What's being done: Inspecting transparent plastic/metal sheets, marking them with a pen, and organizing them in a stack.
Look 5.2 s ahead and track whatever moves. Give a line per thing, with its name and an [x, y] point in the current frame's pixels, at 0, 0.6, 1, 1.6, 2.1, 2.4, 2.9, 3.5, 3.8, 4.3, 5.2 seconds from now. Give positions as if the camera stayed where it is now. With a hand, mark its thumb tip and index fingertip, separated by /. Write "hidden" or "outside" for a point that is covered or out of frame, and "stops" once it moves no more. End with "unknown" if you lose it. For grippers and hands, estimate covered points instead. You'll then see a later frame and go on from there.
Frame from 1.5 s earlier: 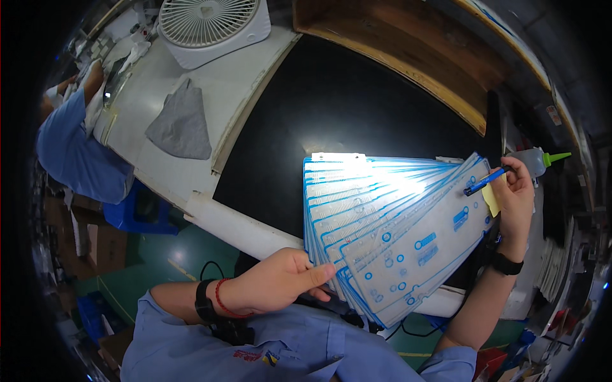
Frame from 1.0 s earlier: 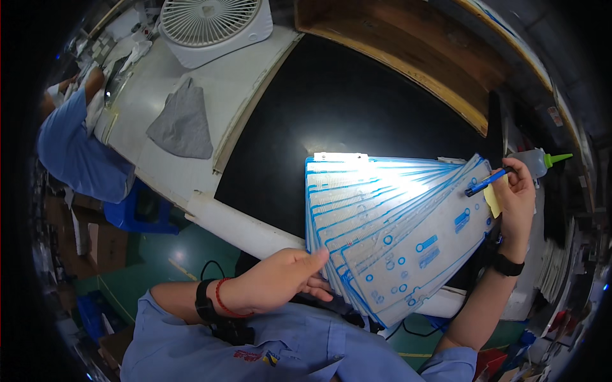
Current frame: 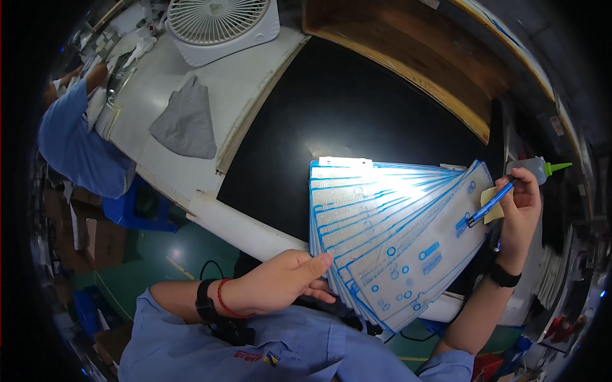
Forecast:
stack of blue-edged transparent sheets: [399, 237] [397, 234] [398, 236] [400, 233] [402, 236] [401, 232] [400, 228] stops
blue pen: [491, 202] [491, 197] [491, 196] [565, 248] [465, 344] [444, 345] [407, 340] [399, 337] [394, 331] stops
yellow sticky note: [491, 206] [494, 204] [493, 205] [549, 246] [446, 336] [423, 335] [388, 324] [381, 318] [377, 313] stops
left hand: [327, 252]/[348, 272] [323, 248]/[345, 267] [337, 267]/[350, 274] [335, 259]/[354, 271] [342, 272]/[355, 278] [339, 266]/[351, 279] [333, 261]/[349, 283] [331, 257]/[348, 279] [338, 269]/[352, 279] [338, 268]/[352, 279] [335, 262]/[352, 280]
right hand: [501, 187]/[510, 169] [502, 185]/[511, 167] [502, 184]/[512, 168] [561, 227]/[571, 207] [463, 322]/[479, 302] [440, 327]/[455, 302] [405, 318]/[428, 296] [395, 314]/[421, 293] [391, 307]/[419, 286] stops

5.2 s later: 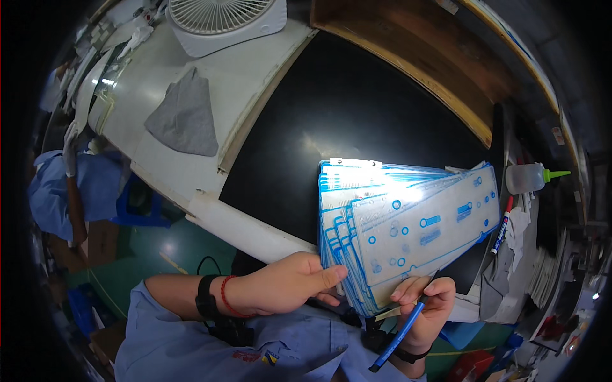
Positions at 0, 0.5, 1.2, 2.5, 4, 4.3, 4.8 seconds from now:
left hand: [342, 265]/[357, 281] [346, 276]/[356, 285] [339, 265]/[355, 278] [343, 273]/[350, 289] [348, 286]/[354, 293] [340, 274]/[352, 292] [345, 280]/[352, 300]

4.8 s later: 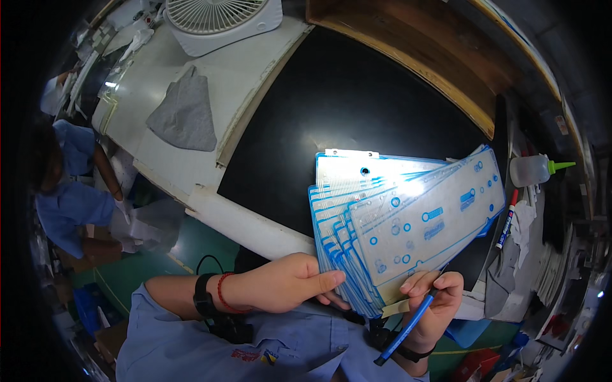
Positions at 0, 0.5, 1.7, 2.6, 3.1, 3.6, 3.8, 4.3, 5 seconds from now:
blue pen: [408, 326] [398, 325] [410, 330] [437, 326] [408, 337] [419, 339] [418, 339] [417, 338] [443, 337]
yellow sticky note: [395, 308] [387, 305] [395, 309] [418, 308] [395, 315] [402, 319] [402, 319] [400, 319] [434, 322]
left hand: [343, 274]/[352, 295] [342, 273]/[353, 294] [342, 275]/[352, 297] [333, 246]/[355, 271] [333, 277]/[347, 298] [342, 296]/[353, 300] [341, 297]/[353, 300] [340, 290]/[350, 301] [282, 264]/[301, 238]
right hand: [410, 301]/[438, 283] [402, 297]/[430, 280] [411, 301]/[438, 283] [441, 300]/[464, 281] [415, 310]/[440, 291] [423, 315]/[448, 296] unknown

